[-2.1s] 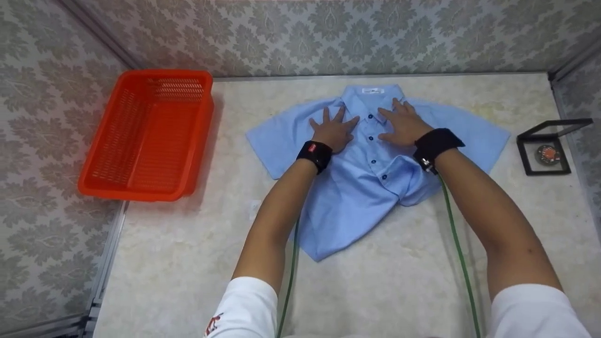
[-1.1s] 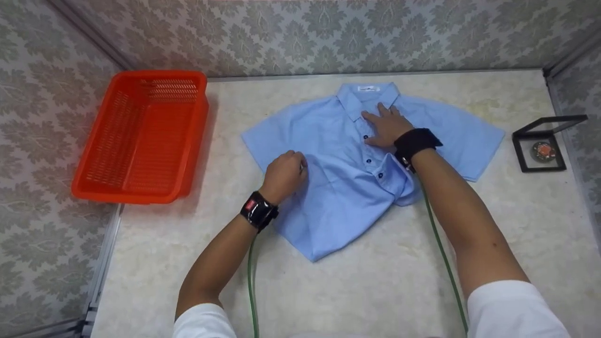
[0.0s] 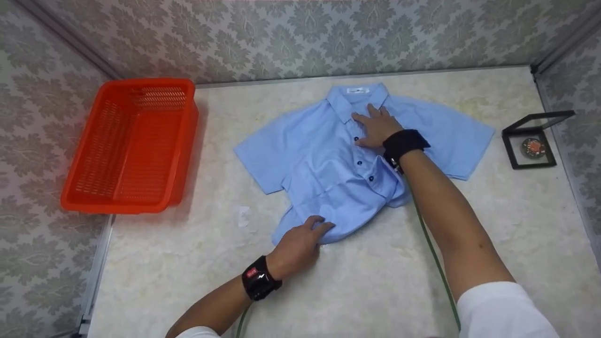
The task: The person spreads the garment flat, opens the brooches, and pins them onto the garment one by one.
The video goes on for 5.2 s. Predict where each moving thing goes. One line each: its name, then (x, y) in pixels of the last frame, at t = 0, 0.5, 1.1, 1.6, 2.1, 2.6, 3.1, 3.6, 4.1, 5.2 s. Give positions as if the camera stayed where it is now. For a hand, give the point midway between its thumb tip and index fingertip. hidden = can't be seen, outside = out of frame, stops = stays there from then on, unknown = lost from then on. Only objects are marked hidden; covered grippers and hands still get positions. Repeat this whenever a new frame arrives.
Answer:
left hand: (320, 230) (318, 238) (321, 246) (316, 239) (284, 196) (285, 154) (276, 141) (276, 135) (322, 130) unknown

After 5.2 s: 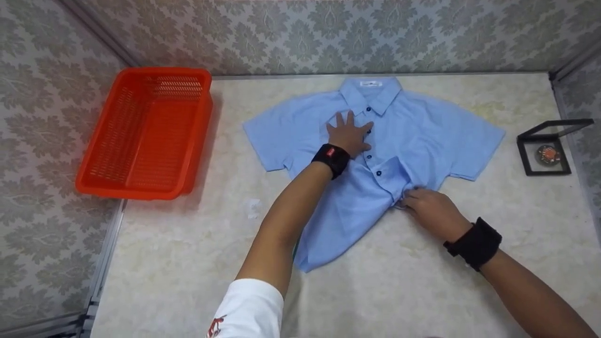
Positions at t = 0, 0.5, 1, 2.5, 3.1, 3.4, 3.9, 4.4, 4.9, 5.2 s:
right hand: (397, 205) (405, 213) (411, 220) (423, 229) (429, 232) (431, 234) (436, 235) (425, 231) (398, 238) (387, 229)

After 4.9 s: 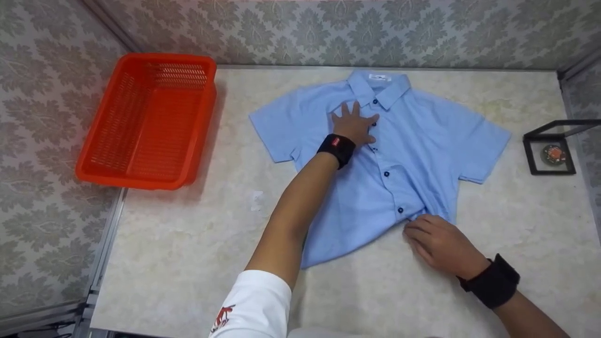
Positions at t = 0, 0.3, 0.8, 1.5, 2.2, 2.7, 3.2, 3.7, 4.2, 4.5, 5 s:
right hand: (402, 233) (391, 224) (387, 209) (393, 204) (393, 215) (391, 227) (395, 241) (397, 249) (396, 255) (397, 260) (404, 271)

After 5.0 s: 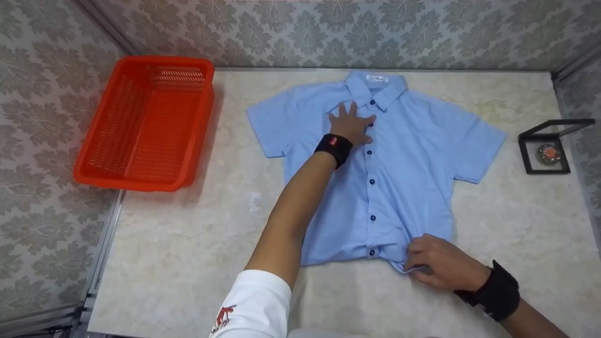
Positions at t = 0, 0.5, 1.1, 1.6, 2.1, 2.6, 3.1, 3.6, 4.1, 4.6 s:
right hand: (402, 270) (405, 279) (415, 213) (394, 144) (386, 137) (426, 163) (444, 209) (430, 231) (424, 239) (433, 266)

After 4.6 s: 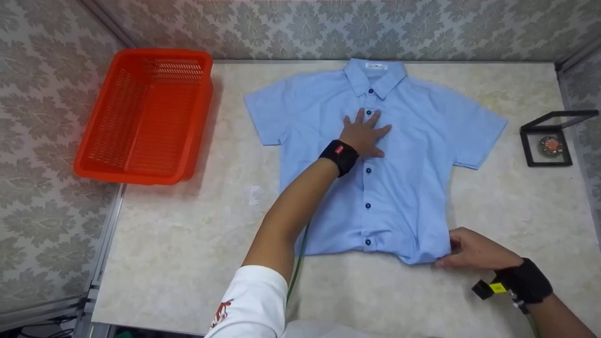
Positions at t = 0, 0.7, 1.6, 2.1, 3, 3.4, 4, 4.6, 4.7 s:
right hand: (432, 258) (441, 259) (431, 270) (434, 272) (425, 170) (387, 132) (382, 130) stops

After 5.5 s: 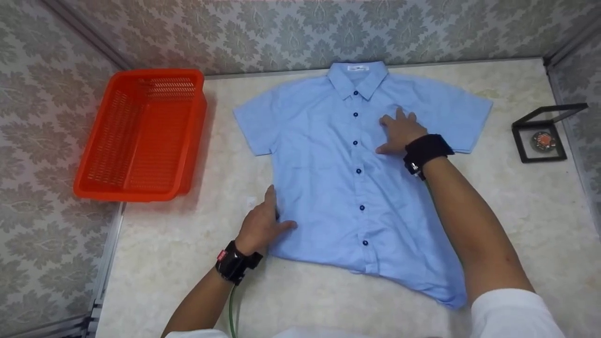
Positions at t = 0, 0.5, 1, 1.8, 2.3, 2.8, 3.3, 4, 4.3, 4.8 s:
left hand: (279, 204) (289, 238) (287, 243) (279, 274) (274, 269) (260, 230) (266, 160) (280, 142) (279, 143) (281, 138)

